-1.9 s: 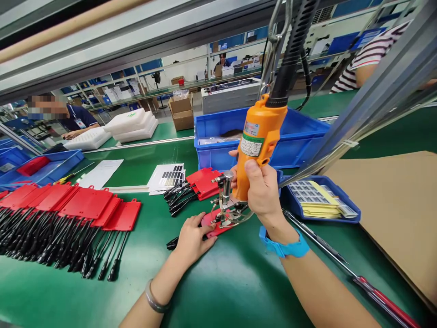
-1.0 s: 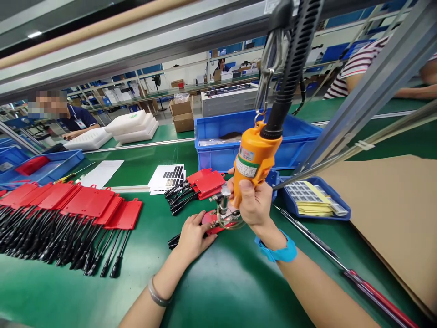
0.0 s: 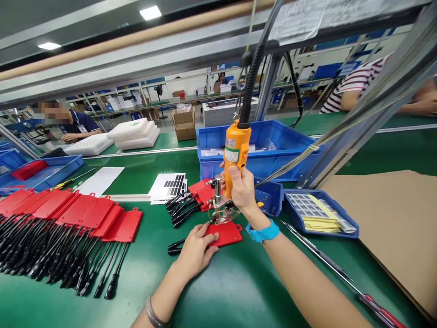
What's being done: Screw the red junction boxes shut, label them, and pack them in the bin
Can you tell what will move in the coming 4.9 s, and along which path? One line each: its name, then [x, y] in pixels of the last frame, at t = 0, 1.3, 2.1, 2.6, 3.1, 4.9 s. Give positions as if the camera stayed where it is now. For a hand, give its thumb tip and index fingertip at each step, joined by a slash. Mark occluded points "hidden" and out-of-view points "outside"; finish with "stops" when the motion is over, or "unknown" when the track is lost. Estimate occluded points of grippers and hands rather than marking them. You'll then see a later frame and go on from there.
orange electric screwdriver: [236, 155] [207, 162] [253, 167] [249, 173] [253, 180] [296, 154]
red junction box with cables: [224, 234] [217, 233] [213, 232] hidden hidden [211, 193]
left hand: [216, 246]/[219, 236] [219, 244]/[223, 231] [218, 243]/[214, 227] unknown
right hand: [231, 164]/[222, 168] [199, 174]/[198, 174] [242, 184]/[229, 181] [237, 192]/[227, 199] [245, 197]/[229, 194] [282, 169]/[264, 161]

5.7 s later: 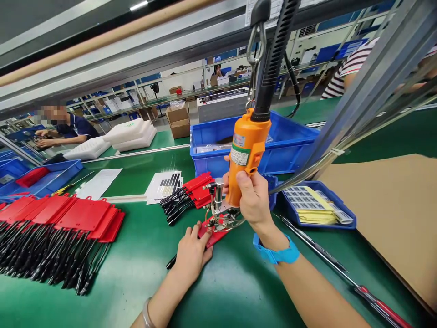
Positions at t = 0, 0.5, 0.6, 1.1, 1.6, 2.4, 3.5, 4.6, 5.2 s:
orange electric screwdriver: [246, 155] [235, 164] [238, 169] [219, 126] [212, 143] [189, 154] [158, 188] [202, 196] [260, 113]
red junction box with cables: [213, 232] [212, 232] [212, 231] [215, 230] [215, 229] [215, 228] [217, 225] hidden [217, 223]
right hand: [237, 169]/[232, 178] [231, 181]/[225, 189] [233, 184]/[226, 191] [228, 143]/[216, 143] [221, 157]/[214, 158] [218, 155]/[210, 154] [198, 170]/[193, 169] [218, 203]/[210, 207] [241, 142]/[237, 139]

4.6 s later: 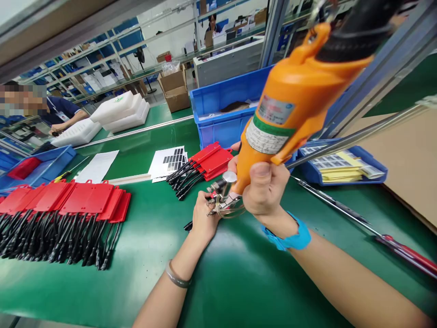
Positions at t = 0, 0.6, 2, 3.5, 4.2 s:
orange electric screwdriver: [283, 118] hidden [243, 40] stops
red junction box with cables: [216, 161] [216, 161] [160, 221] [232, 267] [232, 267]
red junction box with cables: hidden [230, 193] [232, 195] [242, 210] [239, 209]
red junction box with cables: hidden [218, 170] [174, 216] [171, 213] [200, 222]
red junction box with cables: hidden [205, 154] [148, 202] [147, 206] [147, 206]
right hand: [254, 160]/[236, 170] [287, 70]/[270, 75] [236, 209]/[208, 195] [244, 217]/[237, 210] [234, 228]/[227, 205]

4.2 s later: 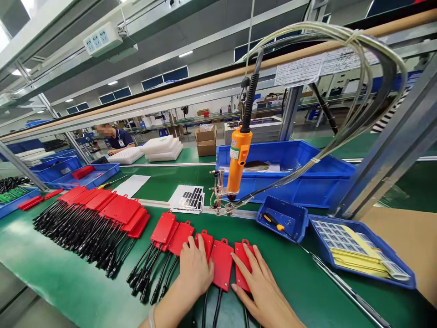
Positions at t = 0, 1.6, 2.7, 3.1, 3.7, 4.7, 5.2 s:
red junction box with cables: [221, 264] [221, 264] [221, 264] hidden hidden [242, 257] [242, 257]
red junction box with cables: [244, 264] hidden hidden hidden hidden [279, 278] [279, 278]
red junction box with cables: [203, 247] [183, 253] [183, 253] [183, 253] [183, 253] [213, 250] [213, 258]
red junction box with cables: [181, 239] [181, 239] [181, 239] [181, 239] [181, 239] [201, 251] [201, 251]
red junction box with cables: [163, 228] [172, 229] [185, 247] [185, 247] [185, 247] [189, 240] [188, 239]
red junction box with cables: hidden hidden [160, 231] [162, 233] [149, 230] [147, 234] [147, 230]
left hand: [208, 259]/[199, 236] [169, 247]/[172, 230] [161, 239]/[168, 231] [158, 245]/[168, 233] [159, 253]/[162, 231] [185, 271]/[190, 224] [161, 264]/[174, 224]

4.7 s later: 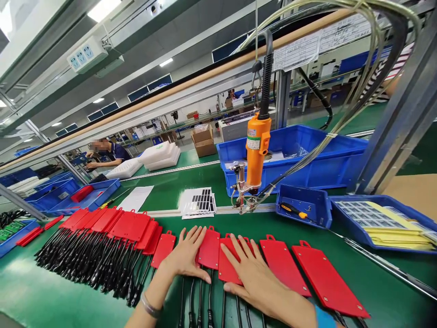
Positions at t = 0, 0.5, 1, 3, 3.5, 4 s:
red junction box with cables: [283, 266] [283, 266] [283, 266] [278, 264] [296, 272] [296, 272]
red junction box with cables: [251, 258] [249, 267] [249, 265] [249, 264] [248, 263] [264, 270]
red junction box with cables: [209, 249] [208, 247] [207, 249] [215, 262] stops
red junction box with cables: [192, 244] [181, 251] [179, 250] [194, 258] stops
left hand: [213, 284]/[207, 230] [185, 281]/[190, 233] [223, 278]/[215, 232] [306, 304]/[296, 267] [279, 294]/[269, 263] [251, 283]/[248, 257]
right hand: [226, 287]/[221, 246] [257, 304]/[236, 240] [251, 302]/[234, 239] unknown

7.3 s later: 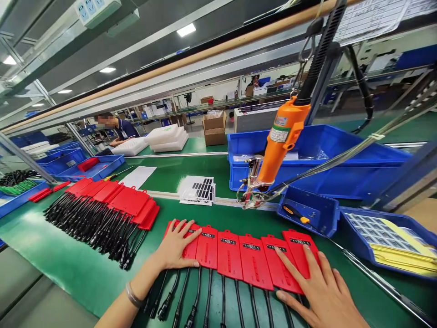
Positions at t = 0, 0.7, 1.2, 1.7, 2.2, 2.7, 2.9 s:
red junction box with cables: [281, 262] [285, 271] [285, 271] [281, 268] [283, 262] stops
red junction box with cables: [305, 256] [312, 269] [310, 265] [313, 267] [318, 270] stops
red junction box with cables: [191, 242] [186, 251] stops
red junction box with cables: [174, 235] [169, 248] [169, 247] [170, 242] [169, 246] stops
left hand: [199, 269]/[201, 231] [161, 269]/[170, 249] [164, 262]/[178, 249] [183, 279]/[195, 257] [202, 321]/[215, 260] [232, 308]/[238, 262] [237, 318]/[239, 273]
right hand: [277, 287]/[279, 253] [318, 315]/[307, 276] [310, 282]/[305, 280] [278, 293]/[272, 274] [272, 318]/[250, 280] unknown

